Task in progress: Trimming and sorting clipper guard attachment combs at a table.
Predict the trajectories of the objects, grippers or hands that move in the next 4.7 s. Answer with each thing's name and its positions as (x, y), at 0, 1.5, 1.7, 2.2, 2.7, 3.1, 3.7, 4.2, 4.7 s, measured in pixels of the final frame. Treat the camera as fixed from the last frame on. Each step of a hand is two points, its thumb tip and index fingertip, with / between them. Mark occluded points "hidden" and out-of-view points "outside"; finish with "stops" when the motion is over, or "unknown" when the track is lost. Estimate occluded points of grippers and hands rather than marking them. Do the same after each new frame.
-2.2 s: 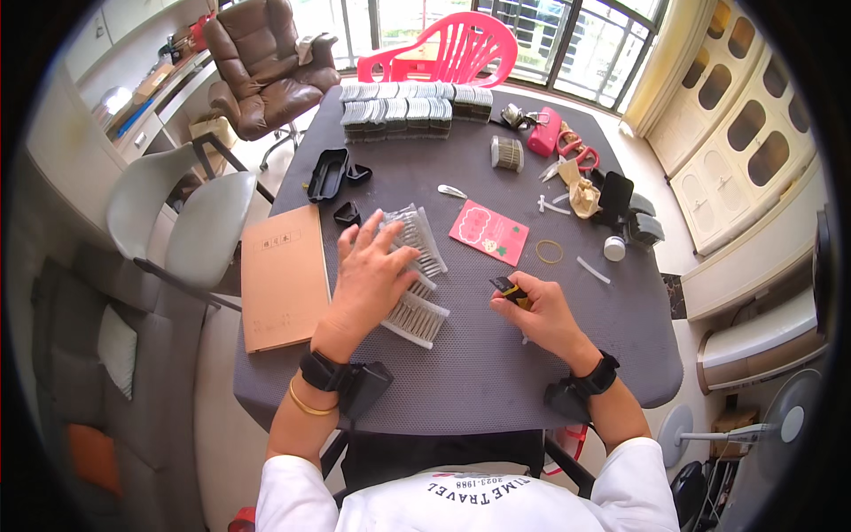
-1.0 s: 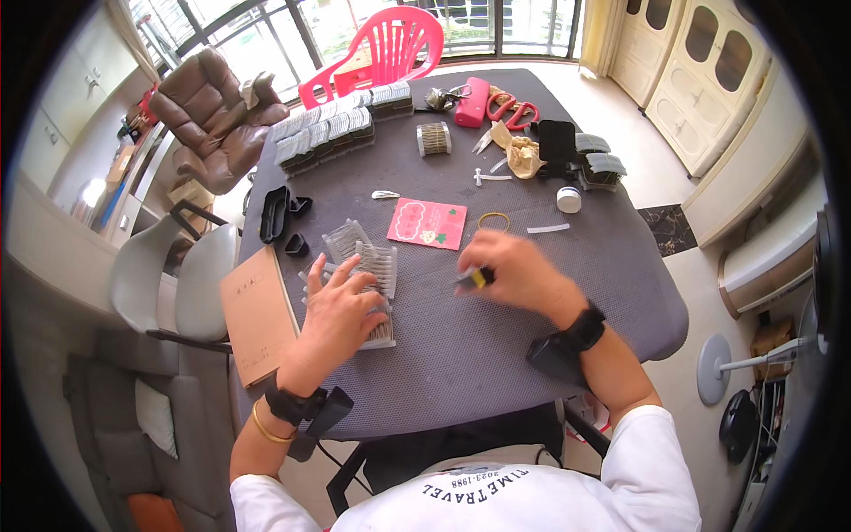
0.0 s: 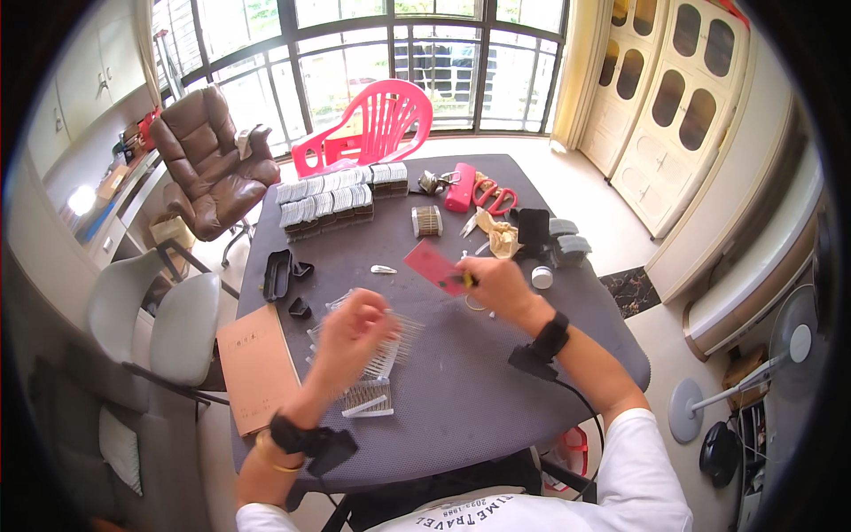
black and yellow utility knife: (463, 279) (480, 341) (481, 340) (487, 338) (488, 335) (483, 343) (491, 333) (482, 337) (480, 341)
pink card: (436, 266) (481, 210) stops
metal-toothed comb with white spine: (399, 330) (455, 375) (459, 379) (462, 375) (455, 373) (452, 376) (457, 361) (451, 359) (449, 358)
left hand: (393, 315)/(389, 308) (428, 361)/(441, 371) (432, 368)/(445, 377) (425, 369)/(444, 373) (427, 361)/(436, 381) (432, 362)/(442, 375) (439, 382)/(441, 344) (436, 377)/(431, 357) (429, 377)/(425, 373)
right hand: (463, 278)/(462, 262) (471, 353)/(475, 369) (472, 350)/(476, 367) (474, 348)/(480, 363) (468, 338)/(480, 361) (464, 350)/(473, 369) (469, 354)/(460, 347) (464, 351)/(456, 348) (463, 351)/(447, 349)

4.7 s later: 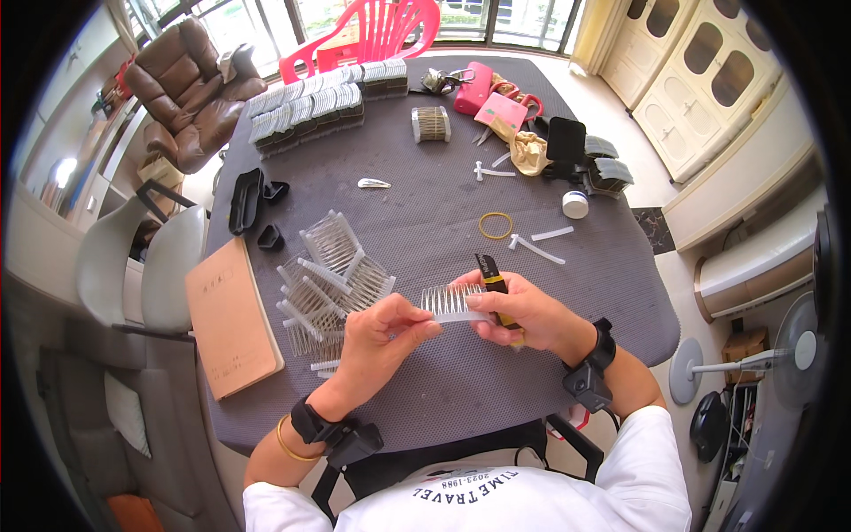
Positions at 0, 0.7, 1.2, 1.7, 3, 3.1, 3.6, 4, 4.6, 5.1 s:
black and yellow utility knife: (495, 282) (525, 254) (522, 220) (480, 277) (485, 293) (481, 293) (520, 243) (504, 279) (466, 313) (473, 306)
metal-toothed comb with white spine: (453, 303) (468, 263) (471, 228) (476, 235) stops
metal-toothed comb with white spine: hidden hidden hidden (341, 347) (436, 305) (438, 305) (474, 232) (458, 201) stops
metal-toothed comb with white spine: hidden hidden hidden hidden hidden hidden (340, 320) (343, 312) (418, 333) (426, 334)
left hand: (428, 326)/(423, 319) (362, 274)/(351, 257) (332, 328)/(329, 295) (345, 357)/(334, 338) (401, 313)/(402, 336) (397, 315)/(401, 336) (301, 270)/(288, 239) (353, 306)/(340, 281) (396, 304)/(405, 301) (389, 306)/(404, 300)
right hand: (473, 295)/(452, 288) (501, 264)/(484, 257) (494, 223)/(496, 212) (442, 293)/(437, 279) (467, 316)/(441, 276) (467, 314)/(443, 277) (489, 256)/(491, 214) (470, 294)/(460, 270) (438, 338)/(420, 302) (447, 334)/(425, 304)

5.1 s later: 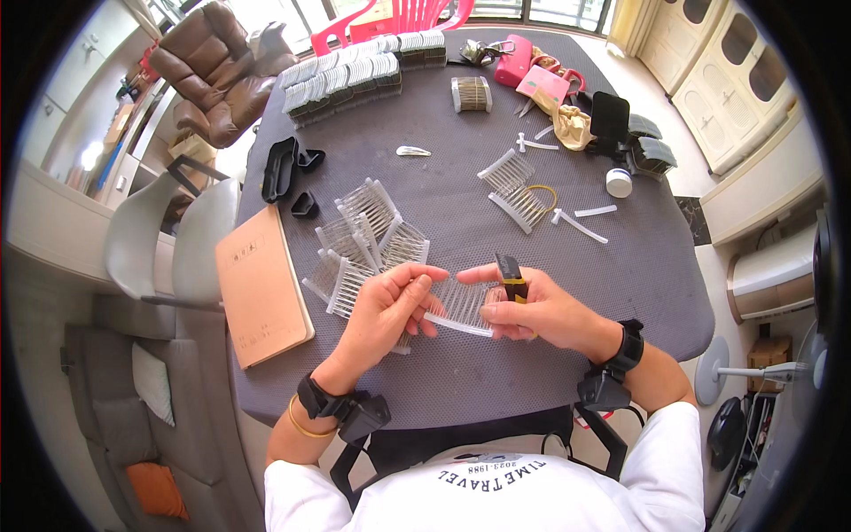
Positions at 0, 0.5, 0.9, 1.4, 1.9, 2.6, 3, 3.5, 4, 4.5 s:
black and yellow utility knife: (513, 281) (522, 286) (554, 244) (506, 278) (515, 277) (521, 271) (528, 261) (555, 235) (548, 306) (529, 312)
metal-toothed comb with white spine: (463, 307) (472, 312) (535, 178) stops
metal-toothed comb with white spine: hidden hidden (360, 270) (455, 303) (469, 309) (470, 305) (487, 306) (485, 319) stops
left hand: (427, 276)/(442, 271) (433, 286)/(439, 281) (368, 286)/(354, 262) (431, 273)/(433, 279) (437, 284)/(438, 287) (441, 286)/(443, 272) (439, 314)/(455, 298) (471, 350)/(477, 340) (476, 355)/(484, 340) (492, 353)/(496, 333)
right hand: (485, 308)/(464, 276) (497, 319)/(466, 287) (525, 245)/(521, 207) (475, 302)/(465, 263) (485, 301)/(471, 255) (490, 299)/(476, 265) (499, 287)/(486, 270) (542, 239)/(543, 206) (537, 313)/(528, 287) (533, 320)/(526, 297)

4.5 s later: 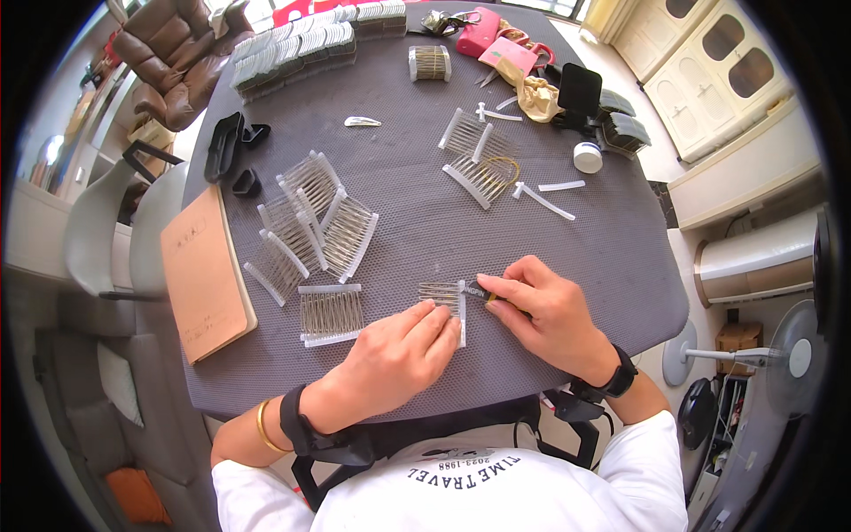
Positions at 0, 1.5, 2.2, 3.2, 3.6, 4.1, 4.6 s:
black and yellow utility knife: (489, 295) (485, 303) (486, 301) (486, 299) (485, 293) (480, 310) (494, 320)
left hand: (450, 340)/(454, 319) (454, 340)/(455, 321) (450, 340)/(450, 323) (445, 342)/(432, 337) (445, 340)/(431, 335) (444, 339)/(433, 333) (445, 339)/(447, 328)
right hand: (494, 304)/(486, 278) (493, 312)/(486, 293) (495, 315)/(485, 295) (493, 310)/(485, 289) (490, 299)/(486, 277) (489, 317)/(484, 292) (495, 330)/(489, 311)

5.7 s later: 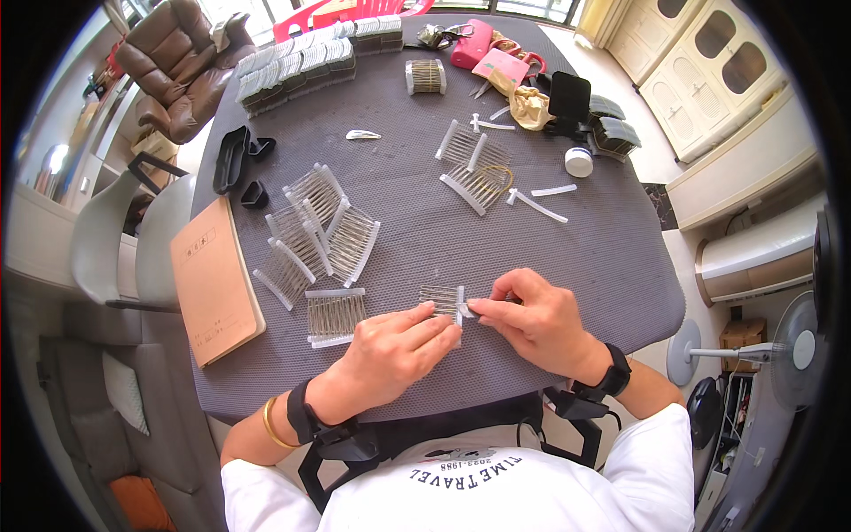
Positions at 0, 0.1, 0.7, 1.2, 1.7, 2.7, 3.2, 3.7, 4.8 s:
black and yellow utility knife: (479, 311) (476, 309) (478, 302) (473, 324) (475, 321) (541, 140) (431, 270) (461, 216) (457, 236)
metal-toothed comb with white spine: (443, 307) (441, 307) (439, 310) (440, 315) (445, 314) (477, 218) (495, 164) stops
metal-toothed comb with white spine: (336, 315) (336, 315) (336, 315) (336, 315) (336, 315) (347, 309) (399, 323) (413, 286) (418, 288)
left hand: (453, 343)/(453, 324) (453, 343)/(453, 324) (449, 343)/(449, 328) (442, 348)/(437, 339) (450, 346)/(442, 335) (347, 322)/(336, 279) (391, 286)/(398, 293) (396, 271)/(398, 241) (412, 317)/(417, 302)
right hand: (485, 318)/(478, 304) (485, 317)/(478, 303) (487, 309)/(482, 295) (481, 329)/(477, 315) (483, 325)/(478, 313) (506, 143)/(520, 110) (413, 293)/(397, 263) (440, 237)/(429, 230) (432, 280)/(429, 257)

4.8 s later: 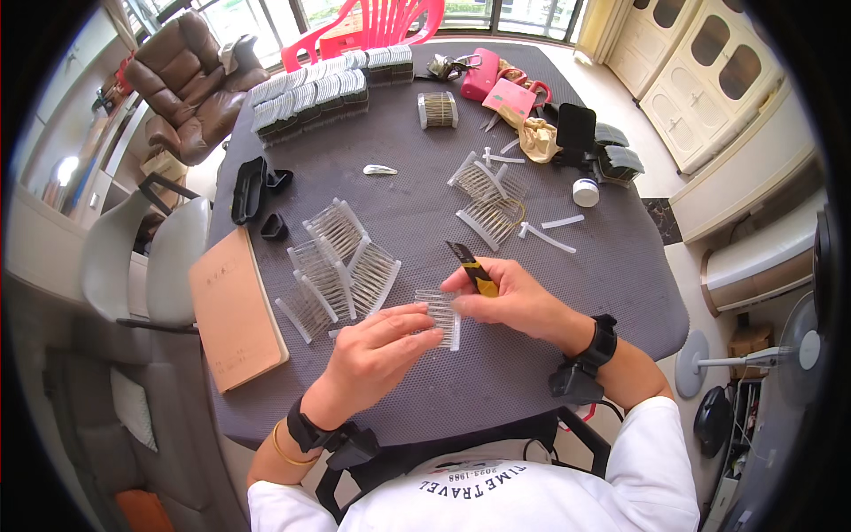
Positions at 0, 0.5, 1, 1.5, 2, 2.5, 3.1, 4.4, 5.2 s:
black and yellow utility knife: (475, 270) (475, 273) (484, 319) (480, 325) (477, 328) (477, 315) (477, 310) (477, 312) (480, 318)
right hand: (452, 312)/(448, 290) (462, 290)/(458, 284) (494, 336)/(482, 318) (485, 331)/(474, 317) (486, 334)/(472, 318) (483, 324)/(474, 309) (485, 314)/(478, 303) stops

